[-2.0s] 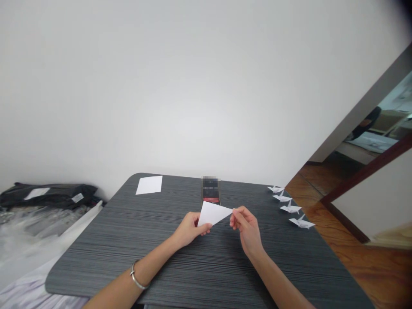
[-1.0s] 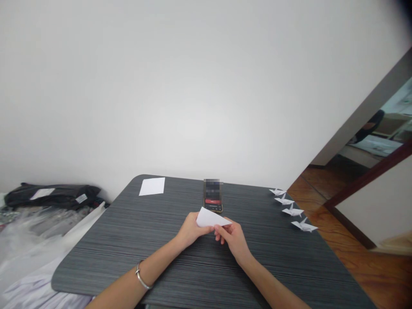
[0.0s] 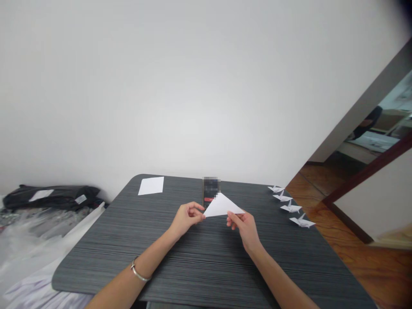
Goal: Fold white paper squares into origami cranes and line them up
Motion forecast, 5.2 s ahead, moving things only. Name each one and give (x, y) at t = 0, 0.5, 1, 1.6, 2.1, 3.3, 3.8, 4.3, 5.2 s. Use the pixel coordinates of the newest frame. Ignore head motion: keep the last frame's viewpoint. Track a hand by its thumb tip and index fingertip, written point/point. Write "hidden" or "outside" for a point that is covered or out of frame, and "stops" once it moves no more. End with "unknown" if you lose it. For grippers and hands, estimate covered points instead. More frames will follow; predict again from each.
white origami paper sheet: (222, 206) (222, 207) (216, 215) (213, 212) (209, 207) (218, 213) (227, 207) (216, 215) (210, 208)
left hand: (207, 217)/(204, 211) (206, 212)/(206, 213) (214, 225)/(212, 230) (211, 224)/(210, 228) (208, 219)/(207, 223) (212, 224)/(208, 230) (206, 216)/(205, 219) (213, 224)/(211, 231) (207, 217)/(204, 222)
right hand: (228, 212)/(228, 215) (227, 212)/(227, 220) (215, 223)/(215, 226) (221, 219)/(223, 224) (235, 209)/(233, 211) (218, 219)/(219, 226) (226, 213)/(227, 221) (213, 223)/(212, 228) (230, 212)/(231, 217)

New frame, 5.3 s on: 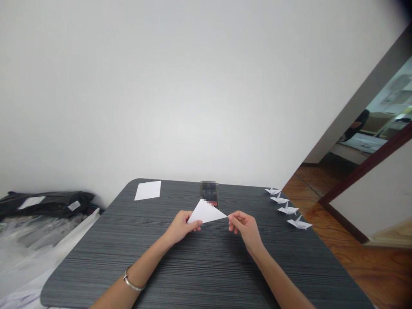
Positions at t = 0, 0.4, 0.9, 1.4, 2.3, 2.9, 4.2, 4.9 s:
white origami paper sheet: (206, 213) (208, 216) (212, 212) (216, 209) (208, 221) (206, 215) (206, 223) (209, 214)
left hand: (203, 222)/(201, 227) (206, 227)/(205, 229) (203, 221)/(202, 215) (191, 207)/(191, 203) (206, 228)/(208, 224) (205, 223)/(207, 215) (203, 215)/(206, 213) (200, 213)/(205, 212)
right hand: (228, 215)/(229, 220) (220, 221)/(223, 229) (224, 218)/(226, 227) (228, 215)/(230, 224) (223, 220)/(225, 228) (219, 229)/(216, 213) (218, 229)/(215, 230) (223, 222)/(223, 223)

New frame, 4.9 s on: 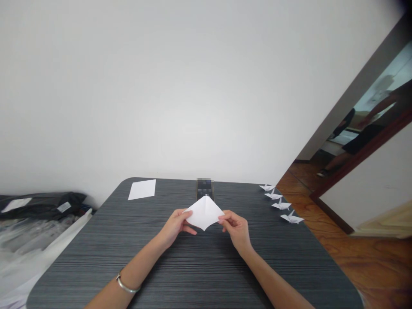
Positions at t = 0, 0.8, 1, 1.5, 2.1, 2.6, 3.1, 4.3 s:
white origami paper sheet: (205, 213) (207, 209) (208, 208) (210, 210) (203, 220) (200, 224) (199, 229) (201, 229)
left hand: (196, 212)/(201, 210) (192, 215)/(191, 216) (194, 214)/(192, 218) (198, 216)/(194, 220) (200, 223)/(202, 213) (200, 218)/(197, 218) (203, 226)/(203, 218) (204, 224)/(204, 217)
right hand: (219, 220)/(218, 221) (221, 217)/(221, 220) (222, 214)/(222, 220) (223, 214)/(224, 221) (213, 225)/(215, 230) (213, 223)/(215, 227) (212, 224)/(215, 229) (218, 217)/(217, 221)

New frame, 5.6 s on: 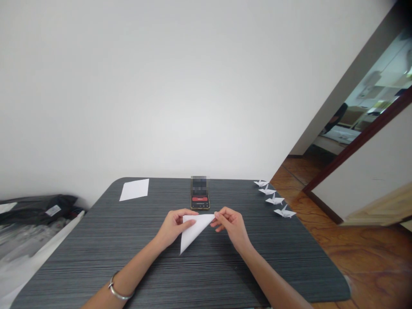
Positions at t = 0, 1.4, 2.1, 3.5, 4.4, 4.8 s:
white origami paper sheet: (194, 229) (194, 230) (194, 229) (201, 222) (201, 231) (202, 231)
left hand: (196, 222)/(198, 216) (198, 222)/(200, 217) (197, 221)/(199, 214) (198, 218)/(192, 224) (202, 225)/(202, 218) (204, 229)/(204, 214)
right hand: (215, 213)/(215, 219) (210, 216)/(209, 221) (213, 214)/(210, 210) (203, 227)/(207, 230) (208, 218)/(207, 221) (210, 216)/(207, 219)

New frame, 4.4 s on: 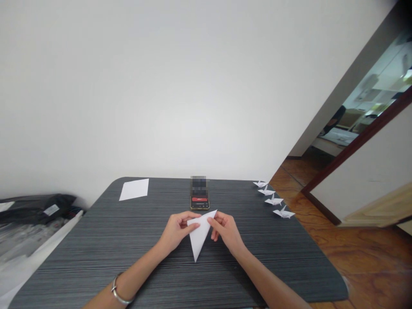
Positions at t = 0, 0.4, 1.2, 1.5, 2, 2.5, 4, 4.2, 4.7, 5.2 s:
white origami paper sheet: (200, 232) (200, 231) (198, 233) (198, 234) (198, 234) (198, 234) (198, 234) (199, 235) (191, 236) (195, 236)
left hand: (201, 225)/(201, 218) (202, 229)/(203, 215) (200, 228)/(202, 217) (200, 228)/(202, 218) (200, 229)/(202, 219) (200, 228)/(202, 218) (200, 228)/(203, 218) (201, 227)/(203, 218) (197, 227)/(200, 219) (201, 280)/(209, 251)
right hand: (207, 218)/(205, 222) (208, 217)/(206, 219) (211, 214)/(212, 217) (211, 213)/(212, 218) (213, 213)/(212, 218) (220, 209)/(215, 214) (215, 213)/(214, 220) (217, 212)/(215, 219) (206, 225)/(204, 221) (211, 233)/(212, 232)

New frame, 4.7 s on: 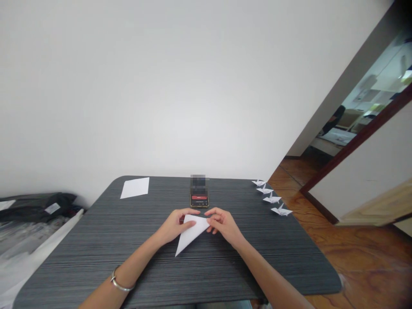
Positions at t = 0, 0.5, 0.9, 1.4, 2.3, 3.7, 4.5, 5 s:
white origami paper sheet: (192, 231) (195, 230) (200, 246) stops
left hand: (197, 222)/(201, 215) (202, 271)/(209, 244) outside/(215, 265) outside/(208, 259) outside/(211, 256) outside/(204, 252) (200, 307)/(188, 255) outside/(185, 258)
right hand: (206, 220)/(205, 217) (211, 228)/(211, 228) (216, 244)/(216, 242) (215, 246)/(214, 244) (223, 272)/(207, 254) (216, 275)/(205, 255) (224, 276)/(220, 253) (216, 280)/(214, 252)

